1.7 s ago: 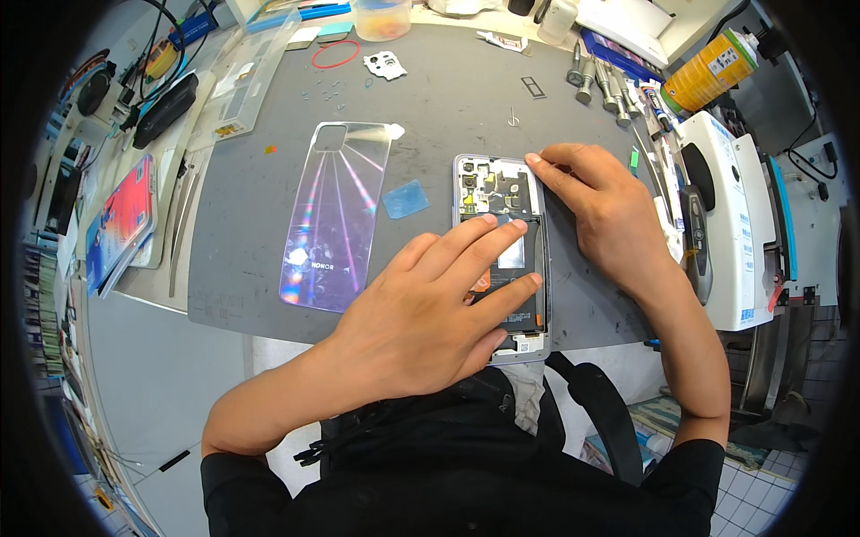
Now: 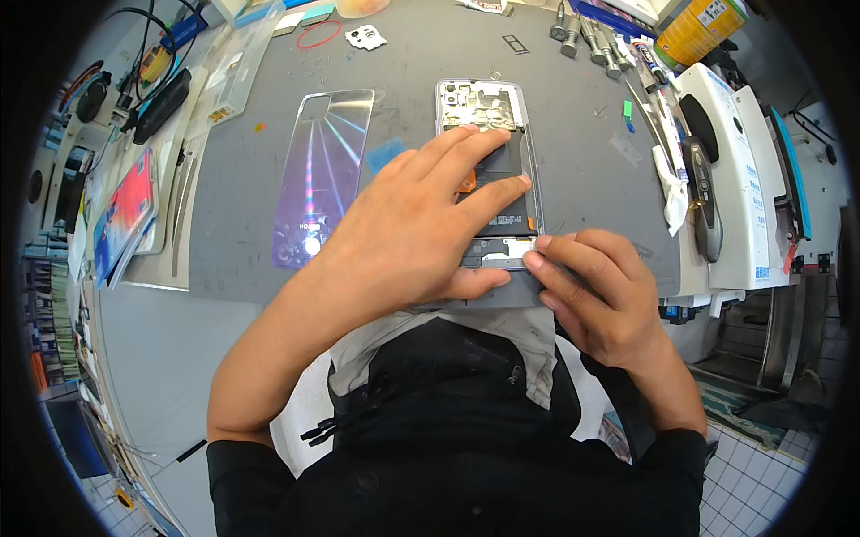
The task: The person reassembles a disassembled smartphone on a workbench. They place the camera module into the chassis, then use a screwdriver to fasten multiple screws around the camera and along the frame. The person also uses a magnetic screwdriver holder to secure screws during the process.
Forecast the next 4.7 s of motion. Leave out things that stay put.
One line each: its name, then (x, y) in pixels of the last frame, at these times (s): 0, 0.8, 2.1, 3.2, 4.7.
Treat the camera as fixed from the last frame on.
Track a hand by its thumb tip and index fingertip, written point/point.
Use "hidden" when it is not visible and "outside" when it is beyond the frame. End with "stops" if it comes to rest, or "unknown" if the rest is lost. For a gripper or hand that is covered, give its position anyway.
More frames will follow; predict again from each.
left hand: (481, 270)/(523, 183) (426, 318)/(448, 259) (415, 312)/(446, 273) (382, 268)/(438, 199) (396, 196)/(431, 143)
right hand: (549, 295)/(534, 254) (554, 305)/(530, 261) (540, 305)/(529, 263) (575, 244)/(547, 198) (581, 187)/(539, 149)

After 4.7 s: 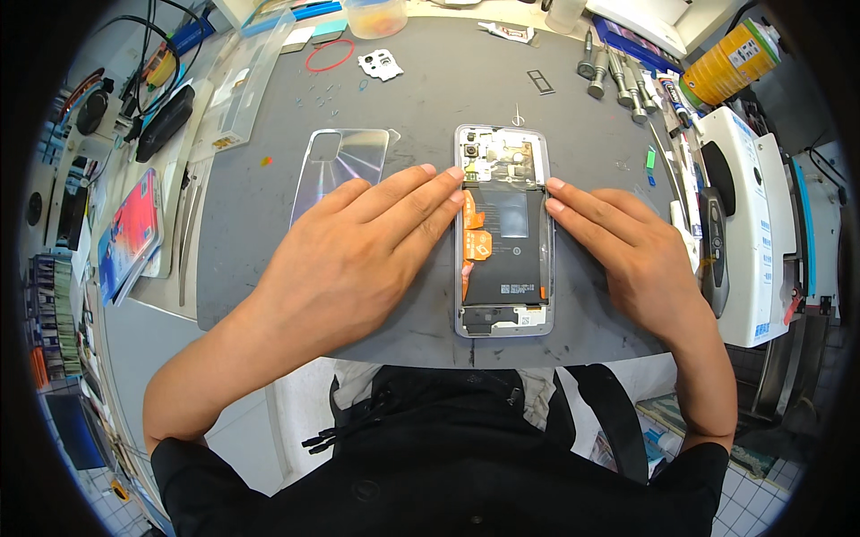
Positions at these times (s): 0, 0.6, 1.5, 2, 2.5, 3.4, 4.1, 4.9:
left hand: (408, 250)/(446, 194) (414, 252)/(446, 196) (414, 187)/(452, 141) (405, 185)/(458, 139) (413, 278)/(451, 226) (404, 235)/(458, 189) (409, 234)/(453, 190) (403, 322)/(447, 279)
right hand: (595, 243)/(557, 203) (596, 245)/(552, 206) (583, 190)/(544, 152) (587, 189)/(543, 145) (593, 288)/(556, 244) (596, 245)/(560, 202) (592, 250)/(556, 211) (582, 312)/(557, 274)

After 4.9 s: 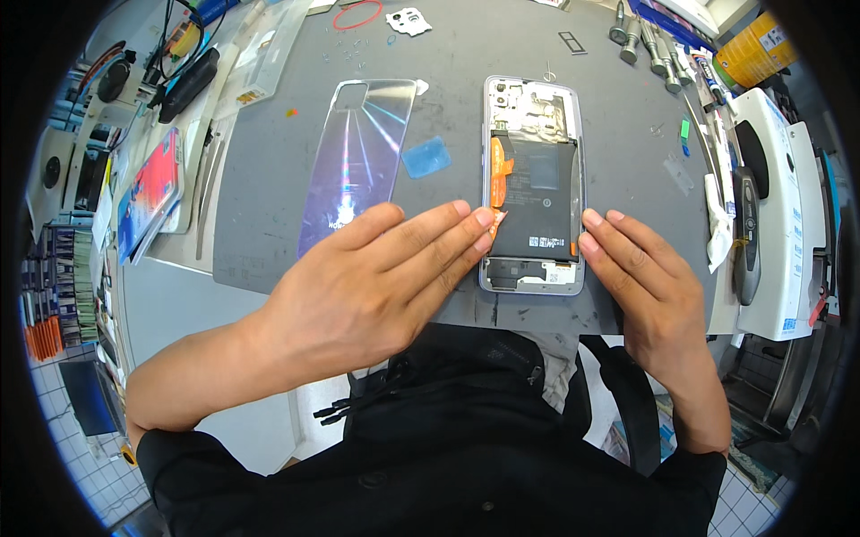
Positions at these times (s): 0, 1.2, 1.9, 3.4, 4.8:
opened smartphone chassis: (533, 184) (534, 180) (532, 180) (544, 206) (547, 217)
left hand: (423, 274)/(471, 230) (437, 284)/(490, 217) (480, 319)/(521, 235) (507, 333)/(554, 295) (437, 362)/(477, 346)
right hand: (612, 279)/(587, 235) (610, 245)/(580, 195) (591, 111)/(554, 70) (669, 75)/(647, 45) (701, 96)/(671, 76)

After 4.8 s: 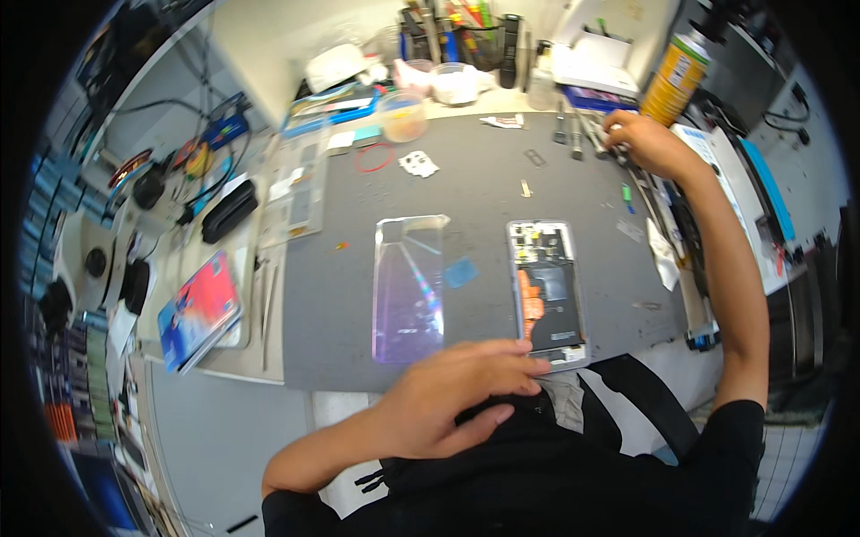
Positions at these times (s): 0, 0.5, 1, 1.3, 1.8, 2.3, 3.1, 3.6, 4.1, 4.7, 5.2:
gray precision screwdriver: (614, 144) (619, 117) (581, 144) (578, 142) (573, 141) (577, 144) (592, 151) (584, 191) (576, 202) (582, 201) (572, 218)
tiny screw: hidden hidden hidden hidden hidden hidden (483, 195) (506, 223) (508, 217) (527, 220) (530, 246)
left hand: (501, 406)/(528, 383) (354, 195)/(359, 177) (370, 186)/(370, 183) (373, 190)/(370, 184) (365, 156)/(354, 153) (462, 204)/(454, 195) (474, 197)/(471, 178) (498, 232)/(488, 193) (493, 229)/(491, 191) (486, 218)/(483, 186) (477, 216)/(472, 206)
right hand: (637, 152)/(611, 146) (635, 121)/(631, 105) (592, 137)/(586, 126) (588, 133)/(581, 117) (575, 135)/(584, 119) (576, 140)/(575, 117) (587, 157)/(596, 85) (573, 206)/(576, 131) (556, 221)/(562, 165) (577, 214)/(574, 154) (575, 227)/(561, 176)

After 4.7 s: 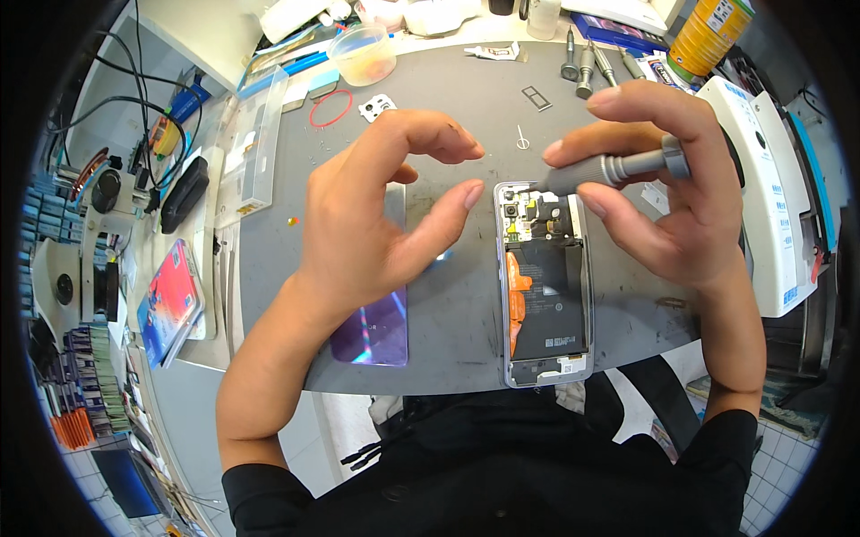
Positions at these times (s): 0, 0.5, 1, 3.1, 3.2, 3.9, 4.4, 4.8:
gray precision screwdriver: (601, 170) (586, 189) (581, 188) (557, 189) (559, 190) (594, 149) (607, 134) (606, 135)
tiny screw: (516, 192) (524, 223) (522, 223) hidden hidden hidden hidden hidden
left hand: (460, 184)/(451, 141) (449, 180)/(440, 168) (447, 176)/(438, 165) (307, 136)/(308, 115) (308, 138)/(311, 116) (318, 131)/(318, 116) (314, 92)/(313, 80) (427, 134)/(426, 105)
right hand: (591, 184)/(590, 95) (587, 198)/(570, 127) (579, 201)/(557, 132) (557, 210)/(553, 177) (559, 209)/(556, 178) (587, 157)/(578, 101) (596, 139)/(587, 79) (605, 139)/(596, 71)

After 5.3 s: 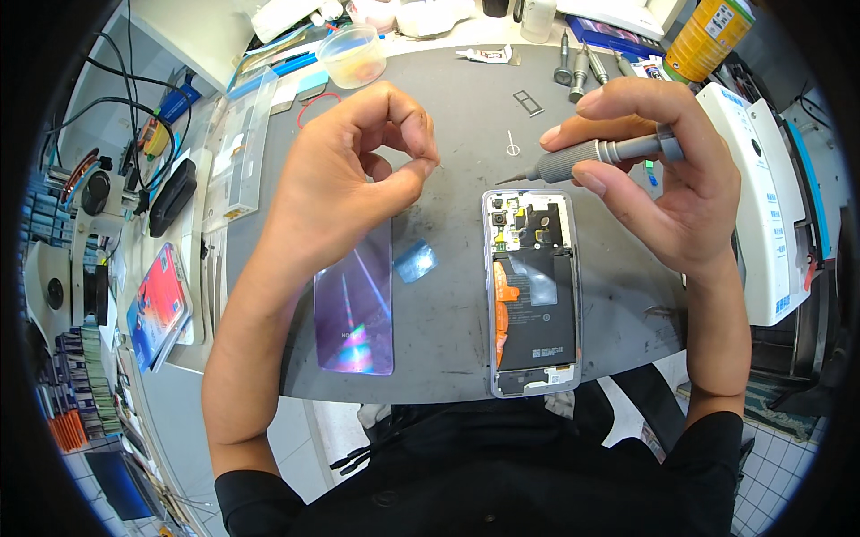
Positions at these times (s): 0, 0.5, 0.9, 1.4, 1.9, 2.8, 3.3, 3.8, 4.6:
gray precision screwdriver: (591, 157) (600, 174) (593, 184) (586, 186) (583, 175) (548, 182) (561, 172) (556, 177) (590, 139)
tiny screw: (437, 162) (478, 196) (478, 201) (475, 199) (525, 209) hidden hidden hidden hidden
left hand: (421, 171)/(412, 148) (457, 206)/(448, 166) (461, 210)/(458, 169) (463, 212)/(467, 163) (423, 162)/(415, 107) (390, 121)/(369, 78) (315, 116)/(312, 97) (326, 149)/(330, 140) (406, 159)/(396, 152)
right hand: (586, 165)/(581, 99) (592, 189)/(606, 109) (586, 200)/(598, 129) (573, 203)/(585, 132) (582, 185)/(563, 130) (564, 205)/(533, 158) (560, 200)/(553, 147) (548, 199)/(550, 154) (574, 161)/(578, 61)

